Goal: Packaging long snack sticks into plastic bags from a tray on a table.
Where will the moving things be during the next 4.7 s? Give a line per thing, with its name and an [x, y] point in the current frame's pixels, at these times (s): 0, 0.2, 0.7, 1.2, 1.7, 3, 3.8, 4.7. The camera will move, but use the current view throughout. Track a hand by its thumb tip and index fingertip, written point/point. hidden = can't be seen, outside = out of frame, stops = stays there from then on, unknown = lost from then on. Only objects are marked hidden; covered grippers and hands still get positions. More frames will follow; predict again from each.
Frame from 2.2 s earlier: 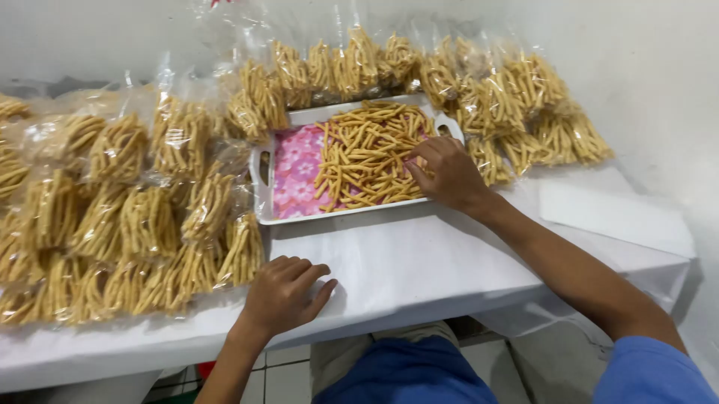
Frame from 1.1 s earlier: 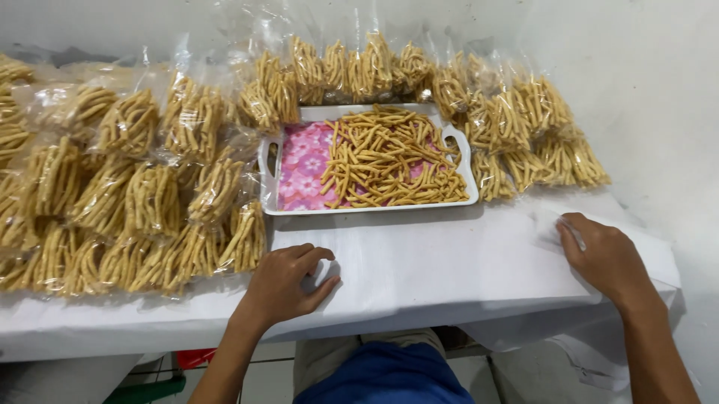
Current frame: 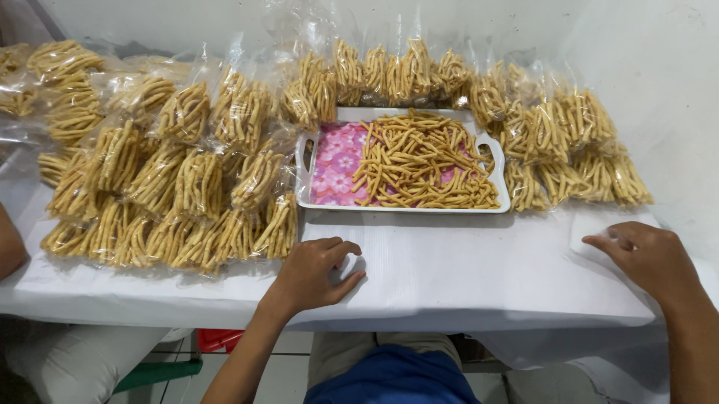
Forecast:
clear plastic bag: [607, 245] [619, 234] [540, 210] [415, 195] stops
left hand: [363, 272]/[358, 256] [363, 274]/[357, 258] [401, 222]/[398, 202] [413, 182]/[410, 169] [417, 185]/[415, 176] [421, 187]/[410, 173] [406, 181]/[400, 196] [406, 178]/[413, 166]
right hand: [589, 247]/[608, 239] [629, 214]/[635, 218] [525, 173]/[507, 173] [422, 175]/[417, 179] [418, 185]/[415, 185] [427, 183]/[423, 178] [422, 184]/[415, 183] [415, 193]/[411, 180]

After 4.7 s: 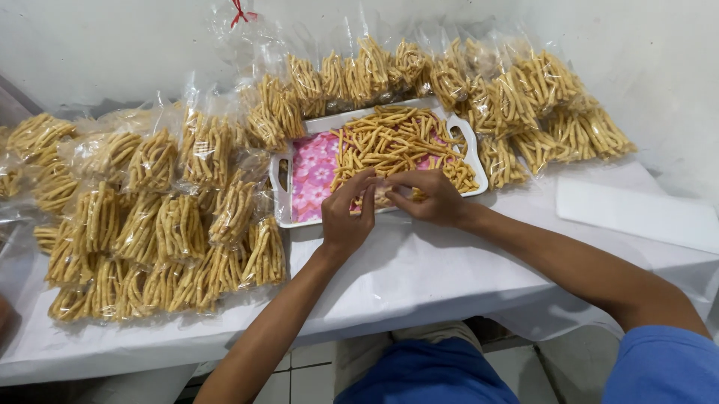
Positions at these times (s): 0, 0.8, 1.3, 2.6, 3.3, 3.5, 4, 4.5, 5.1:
clear plastic bag: [382, 202] [383, 218] [378, 205] [381, 201] [377, 211] [380, 212] [391, 222] [358, 207] [393, 239]
left hand: [374, 183]/[376, 170] [385, 195]/[386, 197] [401, 203]/[384, 183] [365, 186]/[379, 163] [374, 193]/[393, 193] [380, 200]/[397, 198] [400, 211]/[412, 206] [355, 231]/[363, 194] [394, 254]/[398, 220]
right hand: [388, 194]/[381, 183] [389, 198]/[392, 203] [391, 190]/[396, 195] [393, 210]/[390, 207] [386, 230]/[381, 222] [385, 235]/[373, 222] [378, 244]/[375, 240] [390, 235]/[381, 218] [383, 301]/[369, 252]

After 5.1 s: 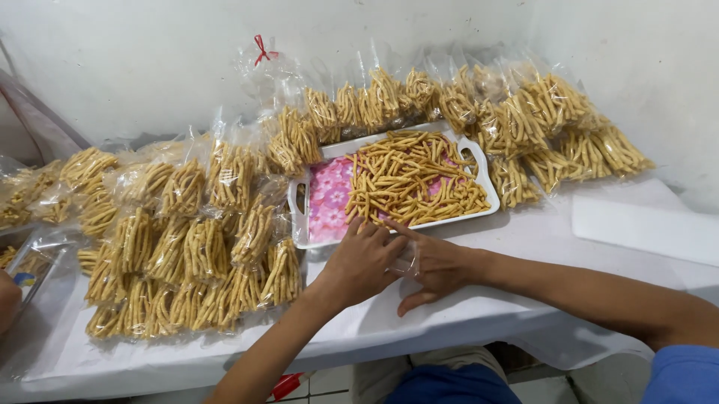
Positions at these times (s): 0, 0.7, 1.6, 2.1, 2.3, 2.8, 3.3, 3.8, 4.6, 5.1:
clear plastic bag: [402, 258] [398, 254] [385, 247] [385, 247] [386, 246] [398, 245] [391, 222] [380, 226] [370, 216] [362, 226]
left hand: [405, 273]/[408, 240] [392, 276]/[402, 240] [354, 262]/[364, 206] [324, 238]/[340, 228] [323, 239]/[327, 217] [398, 273]/[402, 220] [399, 243]/[390, 213] [396, 246]/[358, 203] [382, 235]/[359, 199] [384, 245]/[346, 212]
right hand: [392, 319]/[378, 270] [390, 314]/[390, 264] [384, 301]/[356, 253] [385, 304]/[355, 250] [383, 296]/[353, 254] [392, 268]/[371, 259] [424, 175]/[423, 174] [426, 180]/[423, 176] [428, 185]/[422, 184] [432, 182]/[422, 180]

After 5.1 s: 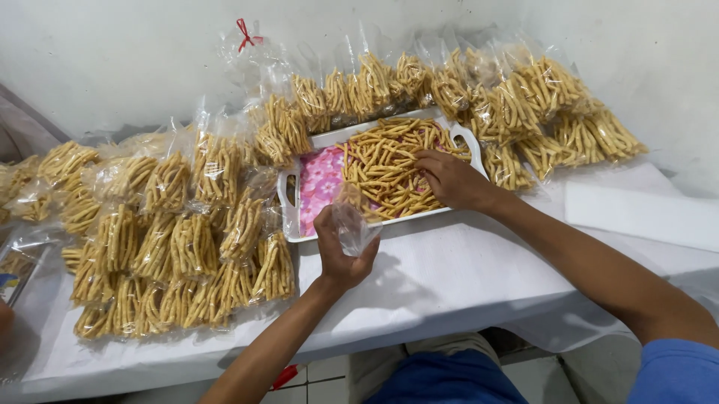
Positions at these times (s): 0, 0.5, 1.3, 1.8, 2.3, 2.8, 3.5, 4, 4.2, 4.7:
clear plastic bag: [354, 221] [362, 230] [377, 210] [378, 206] [375, 215] [374, 216] [385, 210] [378, 203] stops
yellow snack stick: hidden [416, 171] [445, 134] [405, 178] [376, 219] hidden hidden hidden hidden hidden
left hand: [377, 239]/[337, 206] [386, 250]/[343, 206] [390, 235]/[367, 206] [390, 234]/[366, 202] [388, 235]/[363, 201] [391, 235]/[363, 199] [396, 241]/[372, 202] [389, 237]/[359, 198] [391, 239]/[356, 196] [383, 243]/[361, 195]
right hand: [425, 173]/[414, 171] [426, 178]/[412, 173] [461, 120]/[470, 108] [417, 172]/[427, 161] [400, 218]/[400, 199] [402, 207]/[401, 202] [413, 208]/[413, 203] [406, 187]/[425, 200] [403, 194]/[418, 198] [408, 200]/[411, 195]

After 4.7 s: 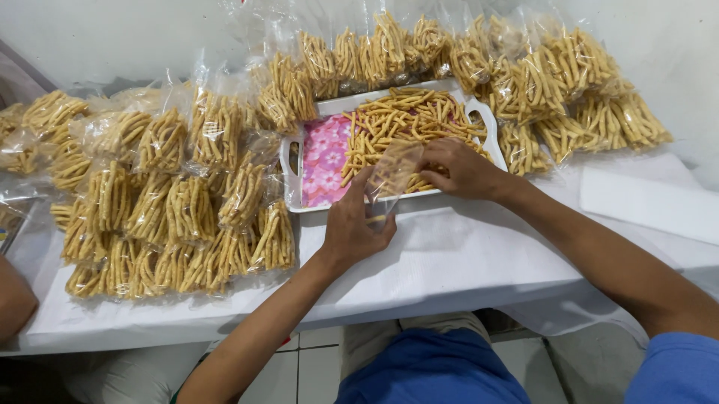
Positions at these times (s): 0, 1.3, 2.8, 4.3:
clear plastic bag: [390, 177] [397, 185] [397, 188] [396, 193]
left hand: [392, 219]/[374, 167] [393, 221]/[383, 169] [398, 218]/[376, 171] [379, 214]/[386, 177]
right hand: [419, 177]/[423, 172] [457, 124]/[446, 131] [447, 128]/[440, 135] [416, 193]/[420, 189]

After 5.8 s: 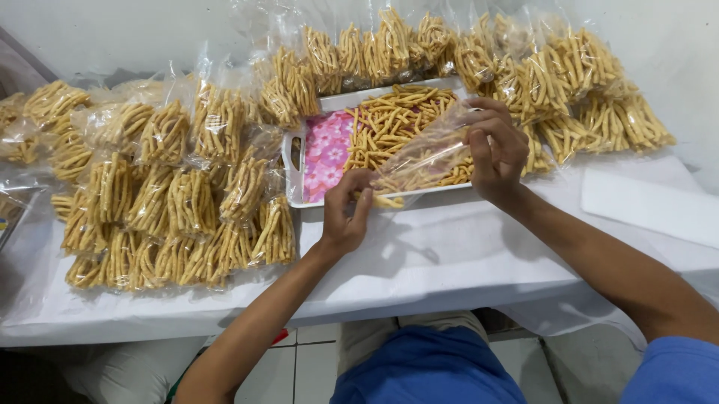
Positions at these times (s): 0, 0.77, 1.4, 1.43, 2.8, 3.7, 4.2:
clear plastic bag: [418, 159] [413, 159] [409, 164] [409, 161] [398, 194] [399, 197] [398, 190]
yellow snack stick: hidden hidden hidden hidden [433, 140] [456, 141] [415, 170]
left hand: [368, 188]/[377, 178] [361, 177]/[342, 151] [350, 172]/[340, 151] [350, 173]/[340, 151] [397, 205]/[383, 179] [406, 218]/[390, 187] [408, 215]/[387, 178]
right hand: [474, 129]/[466, 145] [470, 128]/[464, 144] [441, 156]/[439, 164] [441, 157]/[435, 164] [447, 144]/[448, 144] [475, 119]/[470, 125] [431, 163]/[442, 155]

